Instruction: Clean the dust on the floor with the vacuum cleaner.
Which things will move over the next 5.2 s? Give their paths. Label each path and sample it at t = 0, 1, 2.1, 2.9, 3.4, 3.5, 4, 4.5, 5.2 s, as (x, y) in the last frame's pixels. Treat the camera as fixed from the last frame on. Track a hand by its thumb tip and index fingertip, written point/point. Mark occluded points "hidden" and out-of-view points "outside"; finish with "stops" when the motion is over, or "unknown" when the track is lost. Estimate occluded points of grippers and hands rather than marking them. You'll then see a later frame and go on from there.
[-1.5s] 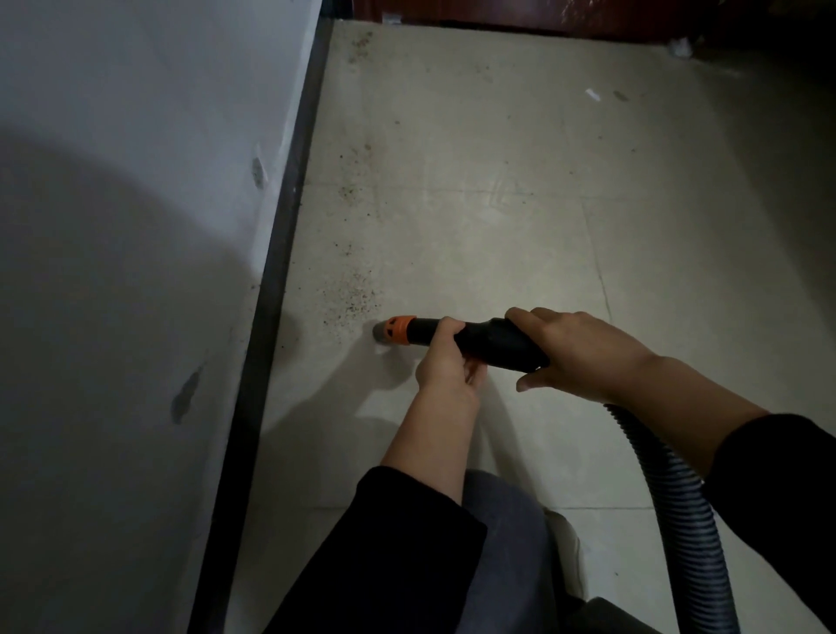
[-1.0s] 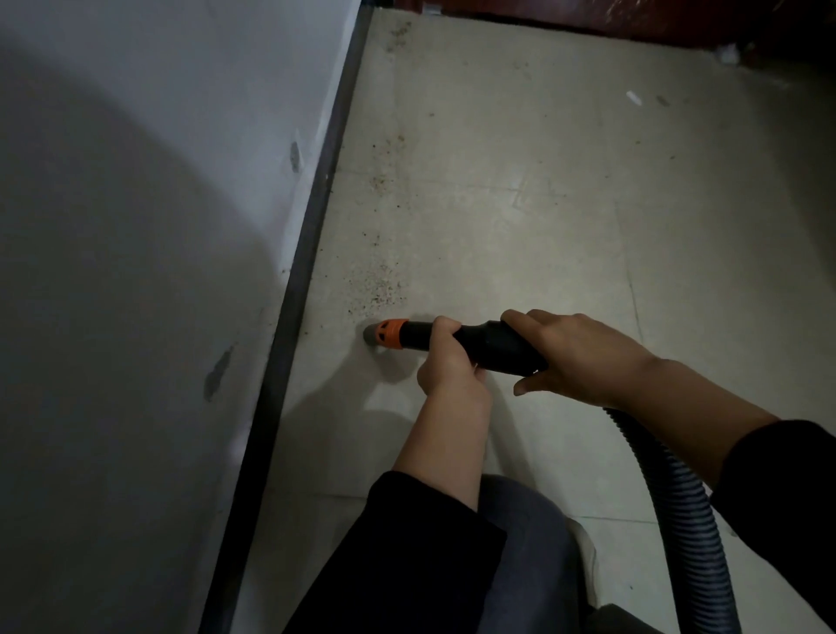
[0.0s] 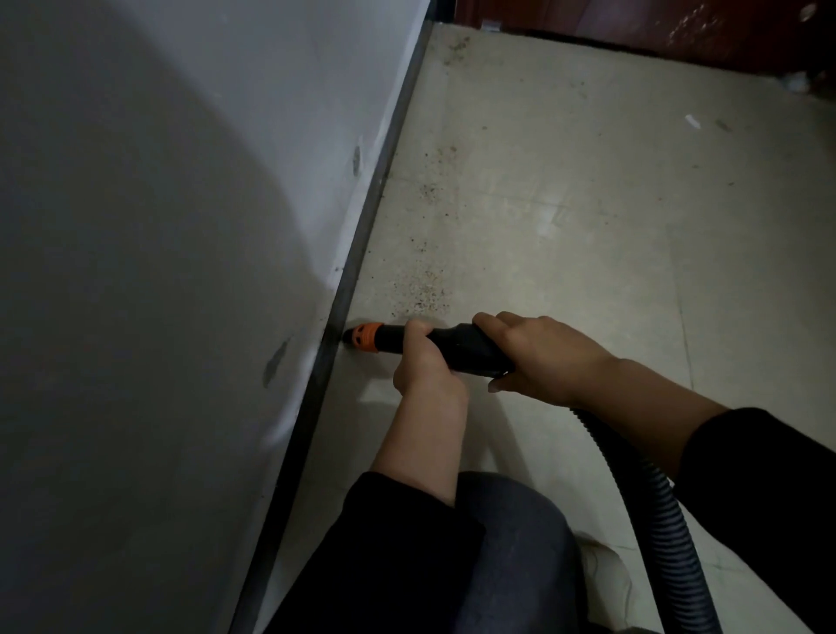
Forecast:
black vacuum hose with orange-tipped nozzle: (469, 349) (513, 341) (568, 330) (521, 322) (485, 318) (481, 317) (457, 312) (479, 313) (526, 320)
left hand: (441, 325)/(444, 334) (488, 319)/(484, 329) (543, 306)/(536, 318) (495, 300)/(489, 312) (459, 297)/(454, 310) (452, 296)/(447, 310) (431, 290)/(428, 303) (454, 290)/(451, 303) (501, 293)/(496, 302)
right hand: (485, 379)/(473, 324) (527, 373)/(525, 321) (578, 361)/(581, 311) (530, 354)/(531, 303) (493, 349)/(491, 298) (487, 348)/(485, 296) (464, 343)/(466, 289) (488, 342)/(490, 287) (531, 349)/(538, 296)

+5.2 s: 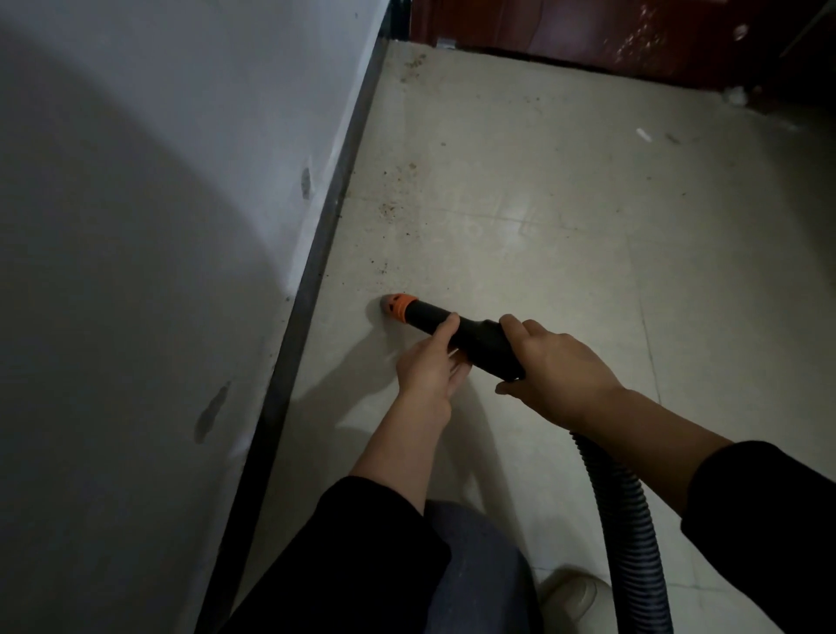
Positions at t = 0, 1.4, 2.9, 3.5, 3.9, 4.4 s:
black vacuum hose with orange-tipped nozzle: (487, 348) (440, 314) (485, 315) (527, 328) (554, 346) (522, 344)
left hand: (460, 321)/(456, 329) (416, 289)/(413, 304) (461, 288)/(460, 298) (505, 300)/(500, 310) (531, 316)/(524, 329) (496, 316)/(489, 327)
right hand: (494, 379)/(498, 323) (444, 347)/(451, 296) (490, 344)/(500, 295) (532, 356)/(546, 306) (556, 376)/(571, 323) (526, 377)/(535, 321)

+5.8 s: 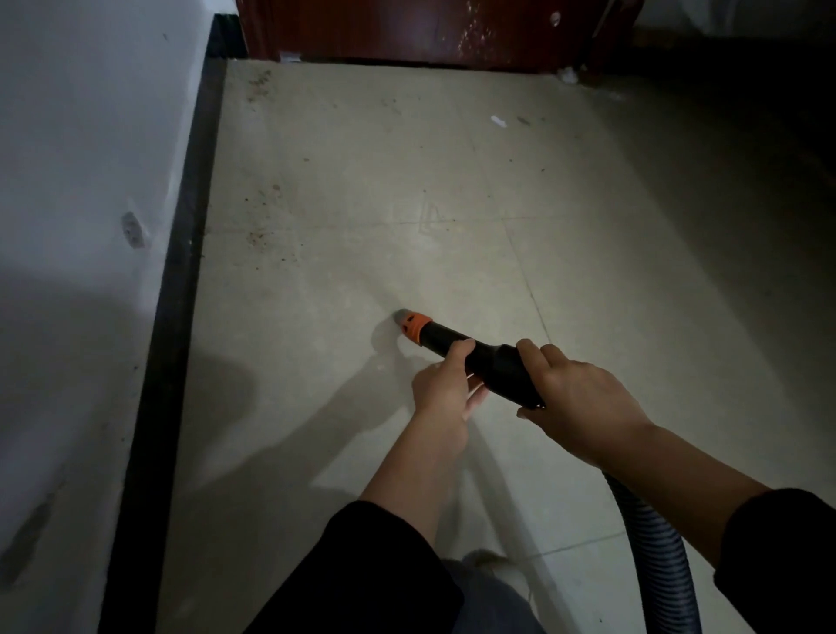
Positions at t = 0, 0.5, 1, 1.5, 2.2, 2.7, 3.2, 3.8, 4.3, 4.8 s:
black vacuum hose with orange-tipped nozzle: (504, 371) (505, 347) (474, 288) (443, 237) (390, 212) (376, 217) (364, 228) (330, 240) (309, 252) (312, 261)
left hand: (473, 345)/(471, 357) (476, 320)/(473, 330) (444, 262)/(443, 278) (419, 211)/(409, 232) (363, 198)/(365, 220) (344, 204)/(346, 223) (332, 219)/(335, 229) (293, 229)/(301, 245) (271, 241)/(281, 260) (275, 252)/(285, 266)
right hand: (509, 396)/(512, 338) (509, 372)/(515, 318) (477, 314)/(482, 271) (449, 262)/(450, 225) (400, 236)/(391, 195) (388, 239)/(376, 200) (378, 254)/(361, 213) (343, 261)/(325, 219) (323, 271)/(298, 230) (326, 282)/(298, 239)

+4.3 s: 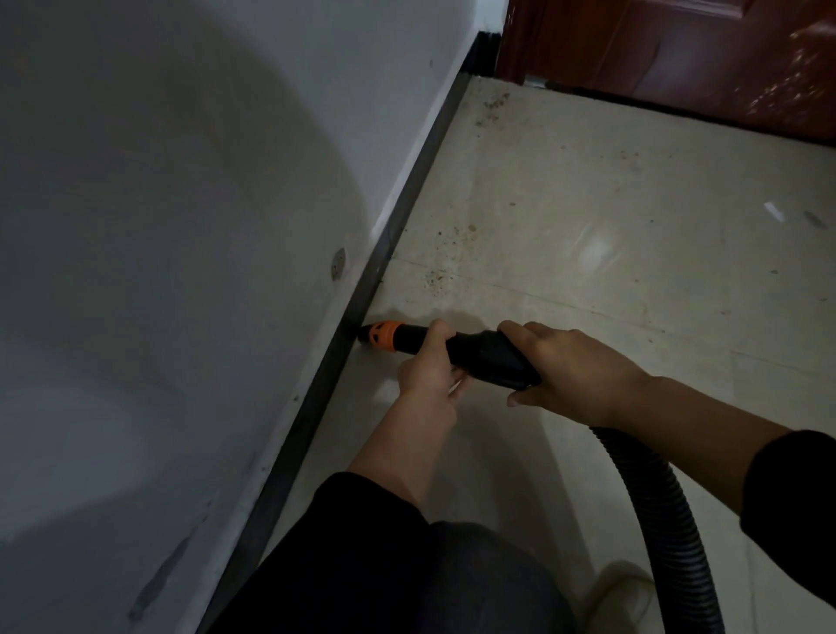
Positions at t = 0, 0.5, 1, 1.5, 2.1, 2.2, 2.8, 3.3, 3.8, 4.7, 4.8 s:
black vacuum hose with orange-tipped nozzle: (491, 358) (491, 373) (493, 336) (490, 324) (546, 337) (552, 336) (570, 348) (503, 345) (537, 360) (613, 297) (616, 290)
left hand: (457, 332)/(457, 346) (456, 345)/(459, 358) (465, 308)/(459, 322) (460, 293)/(458, 303) (520, 305)/(516, 315) (527, 305)/(522, 316) (545, 315)/(537, 326) (475, 311)/(473, 323) (505, 324)/(501, 338) (588, 265)/(577, 284) (593, 259)/(579, 279)
right hand: (500, 393)/(491, 332) (500, 410)/(487, 345) (497, 369)/(498, 311) (492, 355)/(497, 299) (545, 368)/(556, 314) (550, 368)/(564, 312) (571, 380)/(583, 322) (505, 377)/(509, 317) (537, 394)/(541, 330) (625, 328)/(628, 278) (630, 320)/(632, 272)

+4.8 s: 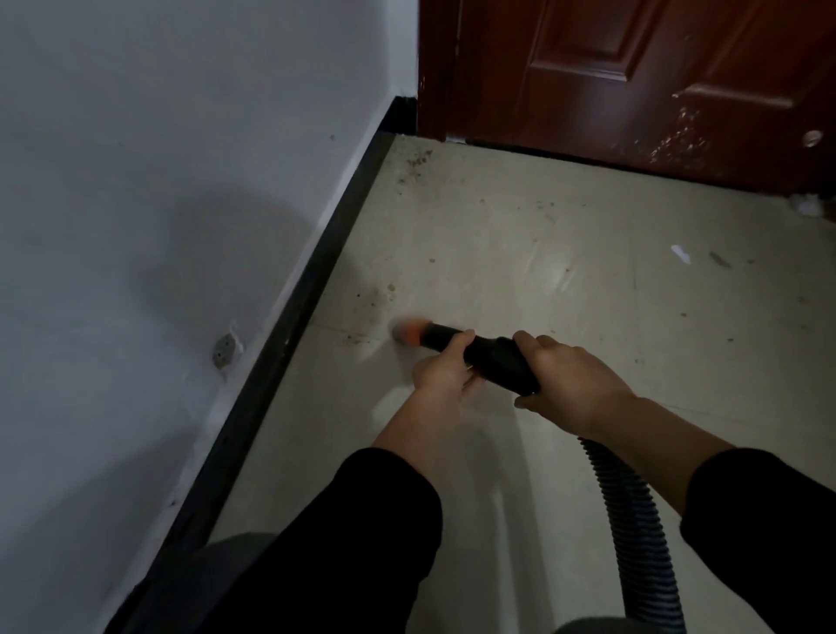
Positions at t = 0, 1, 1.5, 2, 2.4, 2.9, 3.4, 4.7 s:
black vacuum hose with orange-tipped nozzle: (502, 363) (485, 323) (448, 333) (404, 334) (409, 332) (457, 332) (510, 332) (538, 343)
left hand: (477, 333)/(472, 349) (457, 306)/(457, 319) (416, 317)/(418, 328) (375, 316)/(375, 326) (379, 311)/(377, 322) (429, 309)/(425, 319) (479, 308)/(478, 321) (505, 316)/(503, 326)
right hand: (513, 396)/(513, 345) (505, 347)/(486, 305) (466, 357)/(450, 313) (421, 355)/(409, 310) (423, 353)/(413, 309) (470, 355)/(462, 310) (522, 358)/(515, 314) (547, 369)/(543, 323)

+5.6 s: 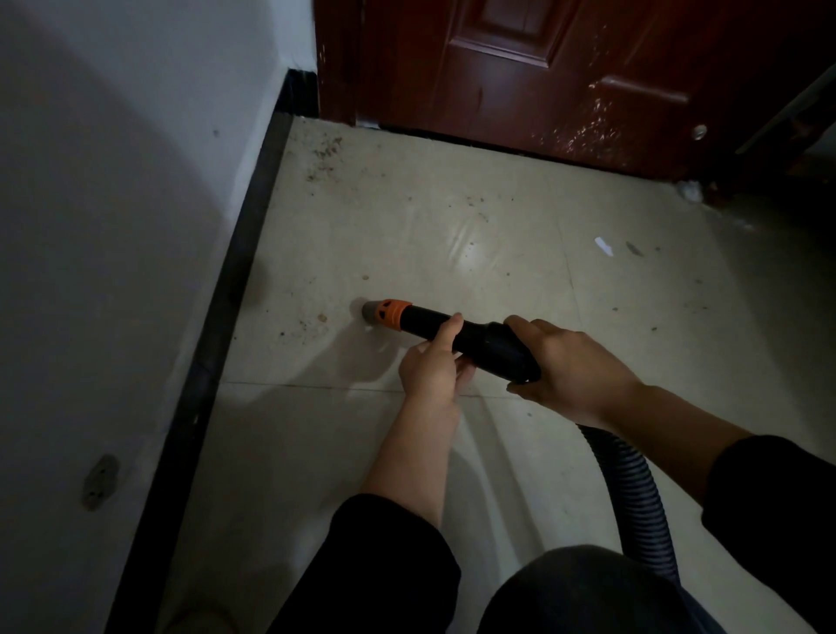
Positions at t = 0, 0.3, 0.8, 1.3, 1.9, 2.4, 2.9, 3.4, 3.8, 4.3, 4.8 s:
black vacuum hose with orange-tipped nozzle: (496, 350) (482, 351) (450, 352) (418, 358) (376, 367) (374, 364) (416, 353) (459, 349) (490, 353) (476, 328) (430, 313)
left hand: (462, 315)/(457, 330) (446, 319)/(442, 331) (414, 328)/(407, 339) (379, 337)/(376, 350) (335, 348)/(334, 358) (335, 339)/(331, 351) (381, 326)/(377, 337) (425, 320)/(422, 330) (460, 321)/(459, 335) (450, 299)/(442, 317) (402, 284)/(391, 299)
right hand: (508, 380)/(501, 327) (493, 381)/(486, 331) (464, 382)/(451, 330) (436, 386)/(418, 333) (395, 391)/(376, 340) (392, 387)/(374, 334) (434, 376)/(421, 326) (474, 373)/(464, 324) (507, 374)/(499, 328) (493, 355)/(486, 315) (445, 341)/(440, 306)

